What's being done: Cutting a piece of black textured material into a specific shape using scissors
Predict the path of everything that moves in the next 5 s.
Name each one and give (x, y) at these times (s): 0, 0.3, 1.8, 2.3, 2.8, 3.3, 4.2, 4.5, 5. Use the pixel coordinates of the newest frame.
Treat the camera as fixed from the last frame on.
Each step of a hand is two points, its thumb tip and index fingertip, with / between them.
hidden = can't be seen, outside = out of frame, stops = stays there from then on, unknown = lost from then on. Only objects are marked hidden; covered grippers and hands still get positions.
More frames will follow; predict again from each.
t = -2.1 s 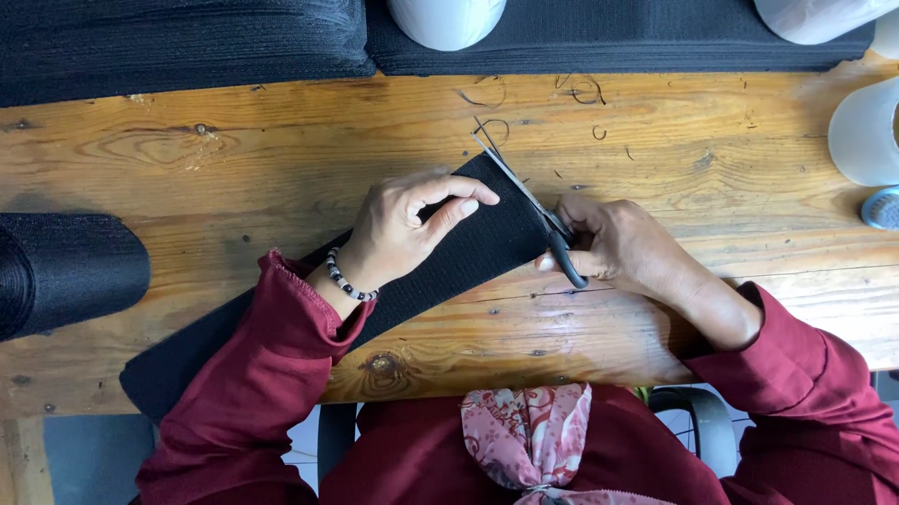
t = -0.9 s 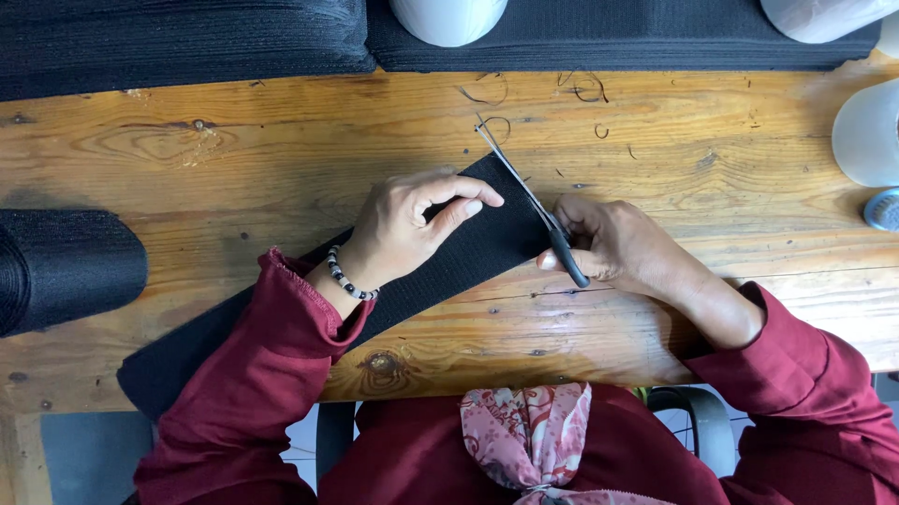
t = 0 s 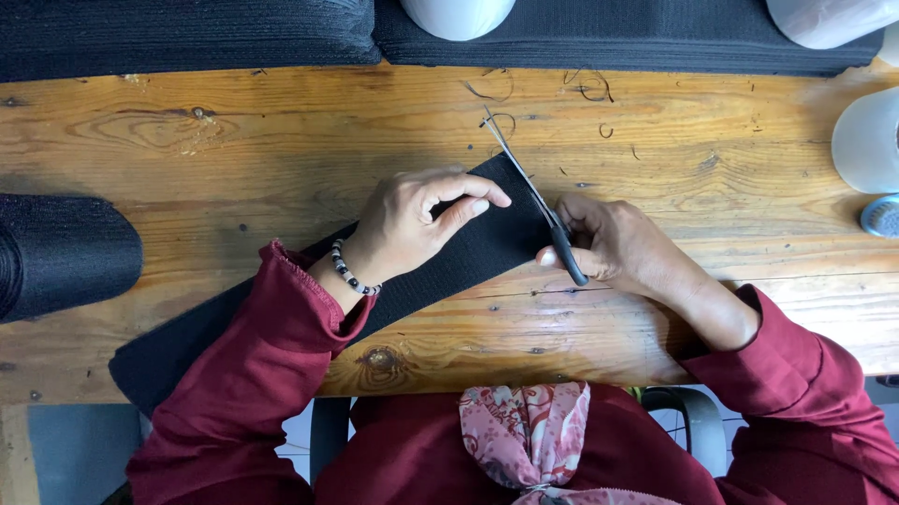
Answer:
black-handled scissors: (548, 215) (548, 215) (546, 213) (544, 213) (543, 213) (544, 210) (561, 184) (562, 184) (554, 199)
left hand: (488, 196)/(506, 196) (487, 195)/(506, 195) (491, 199)/(509, 202) (491, 199)/(509, 202) (494, 204)/(512, 204) (494, 201)/(511, 204) (496, 206)/(511, 208) (497, 201)/(512, 203) (495, 201)/(489, 130)
right hand: (536, 258)/(566, 244) (537, 256)/(567, 243) (535, 251)/(564, 240) (532, 252)/(565, 240) (531, 251)/(560, 238) (533, 246)/(564, 237) (542, 231)/(564, 220) (547, 238)/(557, 220) (543, 230)/(561, 229)

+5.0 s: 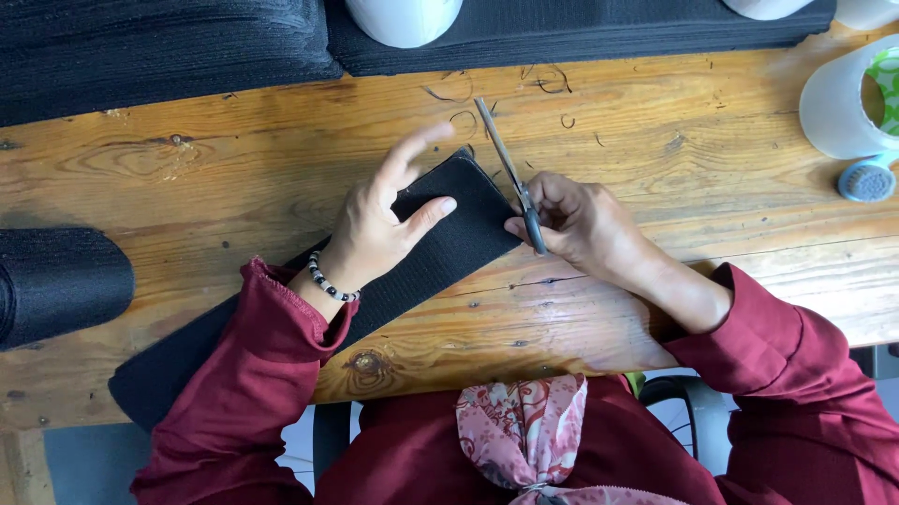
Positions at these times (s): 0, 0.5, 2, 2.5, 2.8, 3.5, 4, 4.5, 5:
black-handled scissors: (520, 192) (518, 192) (525, 191) (523, 193) (523, 187) (528, 195) (520, 215) (520, 217) (531, 211)
left hand: (454, 198)/(441, 130) (458, 193)/(433, 179) (432, 191)/(418, 177) (431, 186)/(417, 172) (430, 166)/(426, 161) (429, 171)/(424, 152) stops
right hand: (512, 224)/(529, 221) (514, 227)/(532, 221) (512, 224)/(528, 217) (510, 224)/(529, 216) (508, 223)/(528, 217) (523, 240)/(544, 225) (523, 258)/(552, 244) (521, 263)/(556, 240) (524, 250)/(555, 239)

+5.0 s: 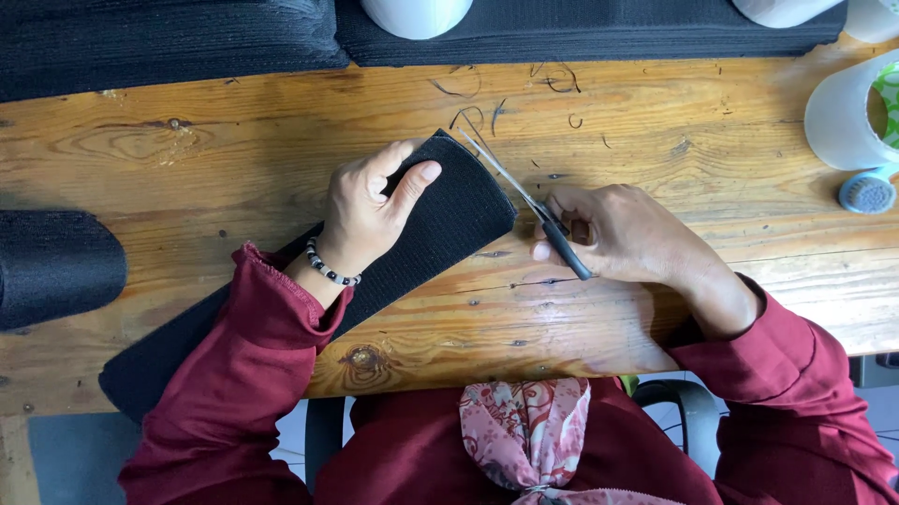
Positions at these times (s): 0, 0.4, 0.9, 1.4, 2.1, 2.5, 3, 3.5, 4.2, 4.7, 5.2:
left hand: (431, 166)/(428, 145) (444, 162)/(431, 149) (447, 158)/(431, 145) (432, 169)/(426, 147) (428, 178)/(426, 155) (426, 178)/(424, 158) (428, 181)/(424, 158) (426, 184)/(426, 161) (425, 180)/(423, 156) (427, 182)/(425, 159) (426, 185)/(426, 164)
right hand: (529, 248)/(560, 238) (529, 238)/(555, 236) (532, 236)/(557, 235) (524, 252)/(557, 233) (523, 268)/(562, 236) (519, 264)/(556, 237) (522, 268)/(559, 239) stops

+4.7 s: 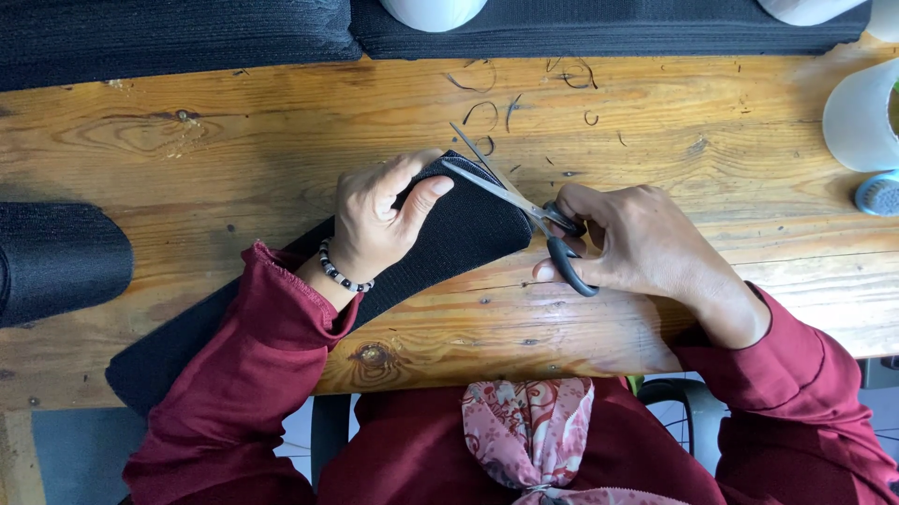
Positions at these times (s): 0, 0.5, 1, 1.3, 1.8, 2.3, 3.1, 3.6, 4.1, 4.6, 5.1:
right hand: (540, 274)/(572, 237) (534, 272)/(573, 240) (535, 271)/(569, 241) (533, 263)/(569, 238) (529, 259)/(567, 240) (543, 267)/(577, 235) (533, 262)/(573, 236) (534, 263)/(572, 235) (535, 261)/(571, 236) (534, 258)/(568, 235) (526, 261)/(564, 239)

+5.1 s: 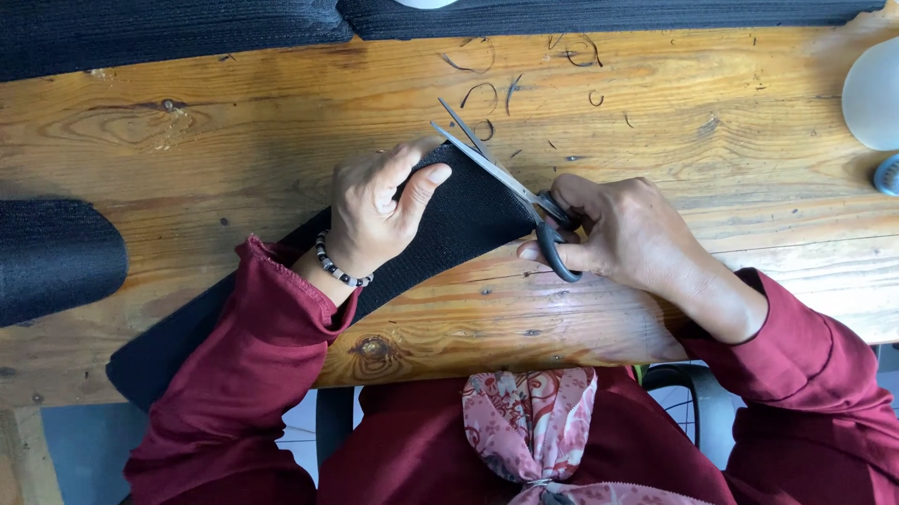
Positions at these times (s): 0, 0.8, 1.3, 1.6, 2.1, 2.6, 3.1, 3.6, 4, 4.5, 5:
black-handled scissors: (530, 198) (549, 184) (552, 145) (538, 158) (534, 153) (532, 152) (535, 154) (536, 153) (535, 151) (537, 146) (539, 157)
black textured strip with logo: (379, 275) (379, 274) (379, 269) (379, 270) (379, 259) (385, 255) stops
left hand: (439, 168)/(442, 146) (438, 165)/(440, 143) (443, 160)/(445, 138) (450, 157)/(450, 140) (457, 126)/(449, 122) (448, 133)/(445, 122) (452, 138)/(450, 124) (451, 137)/(451, 126) (456, 135)/(454, 132) (451, 135)/(452, 128) (470, 147)/(463, 143)
right hand: (527, 251)/(567, 227) (535, 231)/(569, 218) (521, 200)/(532, 186) (521, 204)/(537, 198) (518, 186)/(544, 183) (520, 189)/(539, 181) stops

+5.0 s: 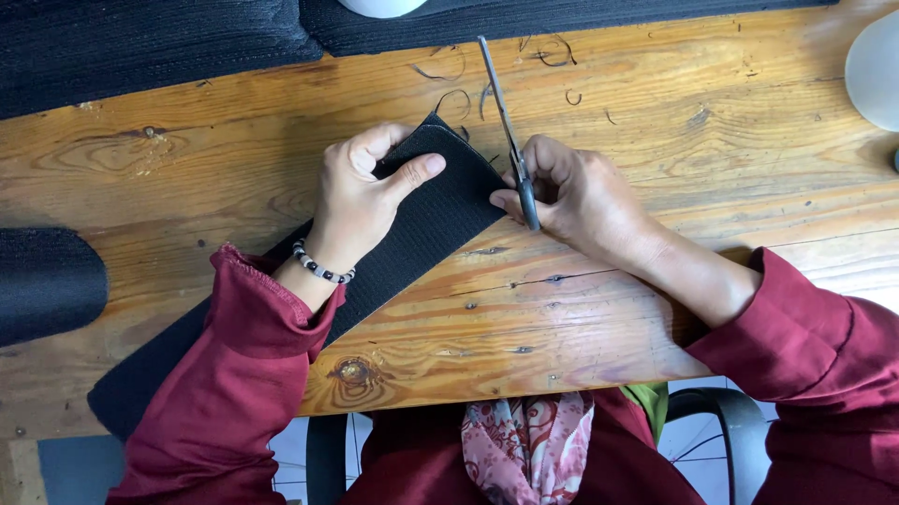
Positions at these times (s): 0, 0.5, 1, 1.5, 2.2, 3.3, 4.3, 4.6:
black-handled scissors: (515, 157) (624, 93) (658, 85) (678, 93) hidden hidden hidden hidden
black textured strip with logo: (361, 272) (360, 273) (364, 276) (396, 293) (410, 168) (525, 162) (503, 106) (503, 101)
left hand: (438, 149)/(433, 147) (439, 152)/(432, 136) (446, 157)/(434, 141) (494, 164)/(481, 145) (344, 168)/(322, 84) (298, 252)/(273, 211) (213, 155)/(176, 159) (206, 146)/(174, 158)
right hand: (502, 199)/(523, 189) (638, 118)/(668, 91) (687, 103)/(721, 73) (523, 193)/(536, 200) (638, 62)/(681, 101) (774, 33)/(786, 62) (800, 48)/(804, 61) (803, 48)/(809, 57)

